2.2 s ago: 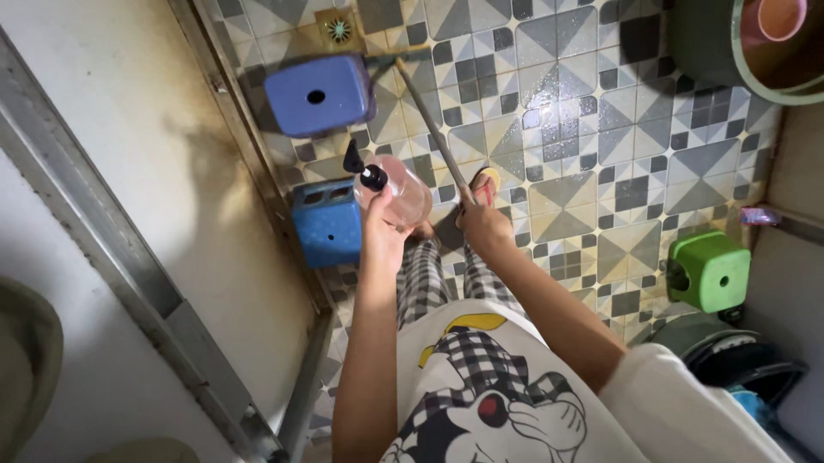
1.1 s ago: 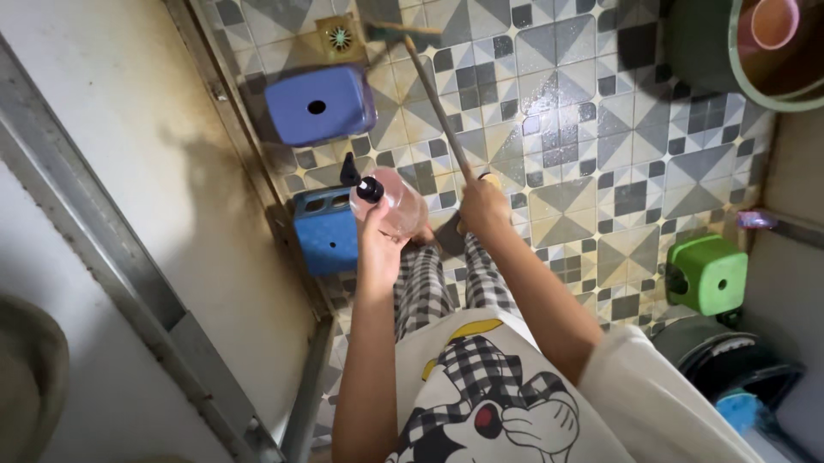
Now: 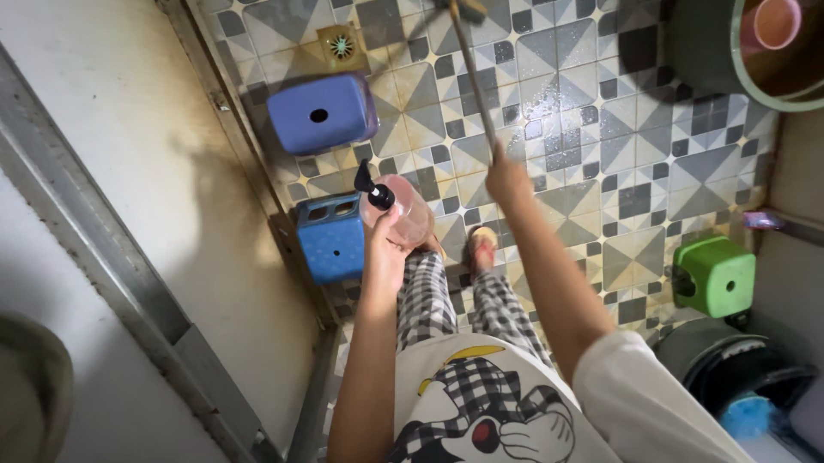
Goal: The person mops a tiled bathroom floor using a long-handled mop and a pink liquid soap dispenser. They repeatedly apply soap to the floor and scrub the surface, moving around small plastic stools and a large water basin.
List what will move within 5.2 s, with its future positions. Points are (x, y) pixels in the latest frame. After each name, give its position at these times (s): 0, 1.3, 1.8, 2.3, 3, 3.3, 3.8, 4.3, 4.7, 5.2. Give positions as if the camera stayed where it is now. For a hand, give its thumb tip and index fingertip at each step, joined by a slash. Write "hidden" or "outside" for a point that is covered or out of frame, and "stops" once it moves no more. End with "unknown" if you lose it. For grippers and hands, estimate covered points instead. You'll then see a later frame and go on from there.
long-handled scrub mop: (472, 72) (475, 215) (461, 195) (452, 178) (459, 217) (450, 200) (455, 200) (453, 208) (426, 170) (423, 179)
pink soap pump bottle: (398, 211) (463, 308) (464, 329) (436, 337) (431, 322) (430, 324) (430, 313) (427, 317) (422, 317) (418, 309)
left hand: (393, 211)/(394, 194) (460, 314)/(450, 286) (464, 336)/(449, 307) (434, 344)/(423, 311) (429, 331)/(416, 300) (428, 331)/(412, 301) (427, 323)/(410, 293) (423, 324)/(411, 300) (415, 323)/(412, 301) (412, 316)/(407, 294)
right hand: (491, 164)/(500, 140) (520, 293)/(512, 261) (477, 267)/(479, 232) (474, 245)/(474, 233) (474, 287)/(475, 266) (468, 275)/(470, 248) (479, 270)/(478, 244) (476, 281)/(476, 250) (456, 238)/(452, 217) (454, 251)/(449, 220)

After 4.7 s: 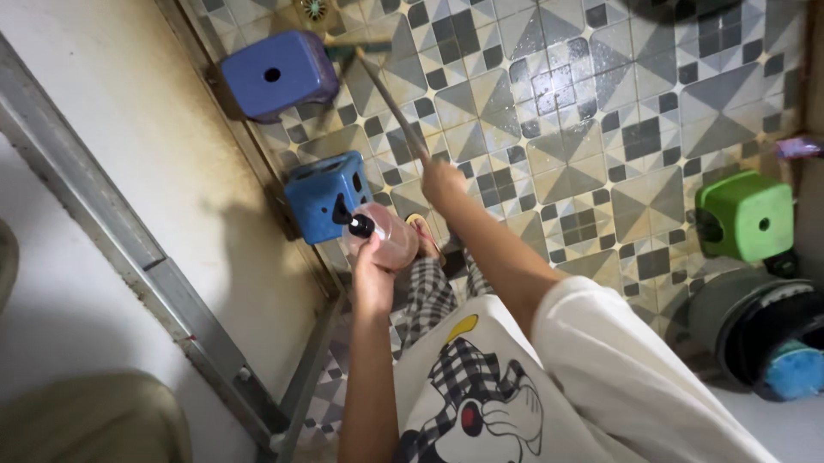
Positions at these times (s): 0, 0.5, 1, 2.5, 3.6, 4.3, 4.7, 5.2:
long-handled scrub mop: (393, 105) (389, 113) (406, 138) (486, 213) (514, 223) (503, 250) (468, 228) (436, 215)
pink soap pump bottle: (382, 237) (378, 228) (383, 232) (392, 245) (453, 288) (455, 316) (432, 324) (405, 320)
left hand: (371, 238)/(375, 225) (366, 231)/(369, 218) (371, 234)/(373, 222) (380, 246)/(387, 231) (446, 290)/(445, 271) (447, 322)/(445, 298) (425, 331)/(422, 308) (397, 329)/(397, 306)
right hand: (431, 175)/(427, 155) (427, 186)/(421, 156) (441, 214)/(440, 192) (503, 291)/(506, 263) (521, 296)/(526, 267) (527, 318)/(526, 294) (487, 289)/(489, 266) (473, 279)/(465, 252)

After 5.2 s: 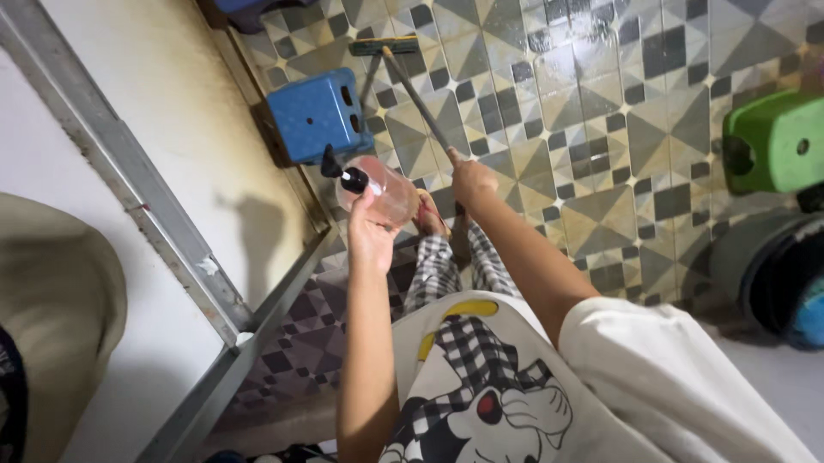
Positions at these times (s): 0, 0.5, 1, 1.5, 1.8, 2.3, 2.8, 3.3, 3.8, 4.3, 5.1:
long-handled scrub mop: (418, 103) (400, 128) (421, 118) (438, 115) (423, 79) (427, 52) (477, 68) (508, 83) (554, 84) (590, 67) (571, 95)
pink soap pump bottle: (377, 193) (367, 189) (374, 185) (376, 183) (372, 180) (381, 175) (393, 172) (409, 173) (431, 178) (485, 157) (498, 122)
left hand: (365, 195)/(370, 182) (351, 191)/(362, 179) (358, 186)/(368, 175) (360, 183)/(369, 173) (358, 180)/(368, 170) (367, 175)/(373, 168) (379, 169)/(387, 160) (396, 173)/(401, 162) (419, 171)/(425, 162) (479, 153)/(475, 144) (496, 113)/(489, 110)
right hand: (461, 177)/(453, 149) (438, 198)/(438, 171) (461, 196)/(458, 166) (471, 194)/(476, 166) (456, 161)/(454, 129) (457, 134)/(457, 107) (501, 158)/(507, 128) (513, 177)/(523, 146) (573, 163)/(571, 146) (588, 143)/(594, 123) (563, 183)/(576, 149)

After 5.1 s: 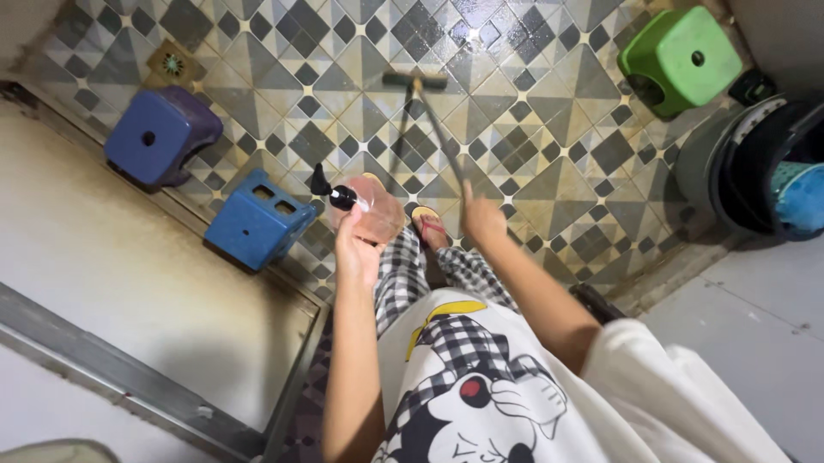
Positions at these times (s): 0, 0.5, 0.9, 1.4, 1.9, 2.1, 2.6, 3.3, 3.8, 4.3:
long-handled scrub mop: (442, 136) (385, 104) (339, 82) (315, 94) (279, 123) (241, 97) (229, 101) (171, 51) (152, 51) (178, 75)
pink soap pump bottle: (366, 210) (309, 169) (275, 152) (249, 167) (231, 188) (229, 199) (194, 191) (173, 162) (164, 164) (179, 165)
purple plastic stool: (156, 136) (156, 136) (156, 136) (156, 136) (156, 136) (156, 136) (156, 136) (156, 136) (156, 136) (169, 146)
left hand: (354, 211)/(360, 199) (293, 169)/(306, 160) (253, 151)/(272, 144) (229, 168)/(248, 163) (210, 191)/(229, 182) (209, 204)/(226, 195) (172, 199)/(194, 188) (154, 167)/(172, 156) (144, 170)/(164, 162) (159, 171)/(184, 158)
right hand: (471, 211)/(469, 177) (429, 174)/(422, 147) (394, 156)/(385, 124) (378, 158)/(363, 128) (347, 178)/(331, 151) (294, 138)/(302, 129) (302, 152)/(286, 126) (251, 97)/(236, 76) (240, 84)/(216, 65) (262, 107)/(242, 86)

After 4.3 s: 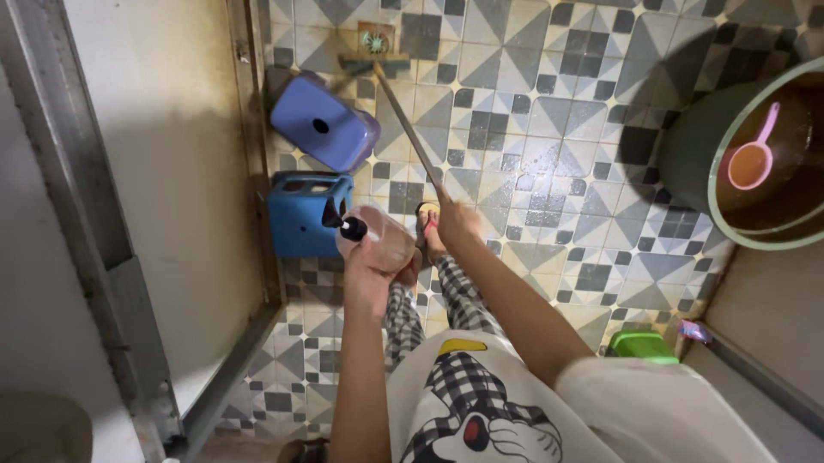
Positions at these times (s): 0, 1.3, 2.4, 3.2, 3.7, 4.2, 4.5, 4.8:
long-handled scrub mop: (408, 129) (416, 104) (411, 146) (407, 92) (443, 137) (453, 145) (440, 84) (434, 118)
left hand: (363, 240)/(375, 226) (362, 247)/(378, 235) (353, 255)/(362, 235) (355, 256)/(366, 235) (360, 252)/(371, 235) (367, 248)/(377, 232) (367, 240)/(378, 226) (369, 228)/(381, 212)
right hand: (442, 215)/(442, 184) (447, 184)/(446, 165) (451, 227)/(445, 188) (442, 171)/(435, 139) (472, 231)/(475, 199) (481, 234)/(481, 202) (467, 175)/(467, 146) (460, 208)/(465, 183)

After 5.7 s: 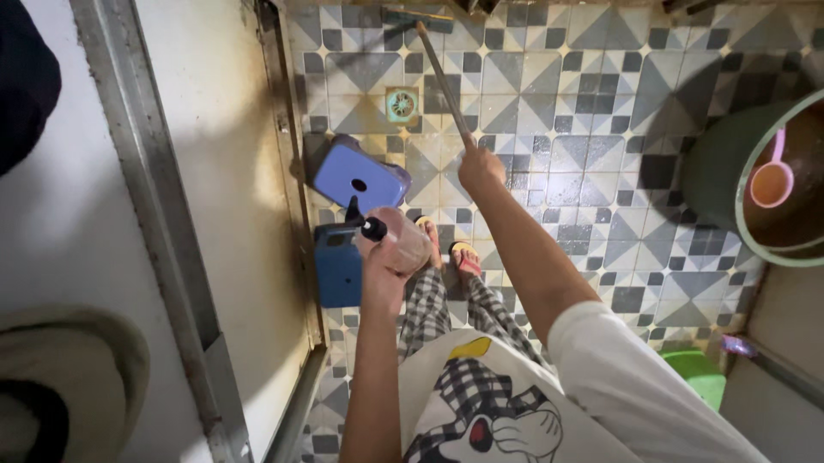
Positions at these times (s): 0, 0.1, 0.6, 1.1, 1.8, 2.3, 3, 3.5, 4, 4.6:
long-handled scrub mop: (444, 82) (441, 73) (453, 67) (473, 81) (498, 75) (506, 84) (499, 88) (488, 80) (471, 71) (465, 51)
pink soap pump bottle: (394, 240) (391, 242) (383, 233) (378, 220) (397, 233) (421, 207) (432, 216) (419, 214) (416, 206) (409, 211)
left hand: (384, 240)/(389, 221) (376, 238)/(384, 222) (373, 235)/(366, 213) (370, 217)/(370, 198) (392, 230)/(393, 211) (411, 206)/(418, 185) (425, 211)/(430, 192) (405, 217)/(413, 200) (403, 209)/(404, 190) (395, 213)/(398, 198)
right hand: (466, 156)/(469, 134) (462, 140)/(463, 118) (473, 139)/(475, 111) (485, 156)/(489, 134) (508, 138)/(512, 129) (511, 160)/(522, 143) (502, 149)/(502, 148) (505, 155)/(504, 143) (498, 143)/(494, 130) (480, 120)/(481, 105)

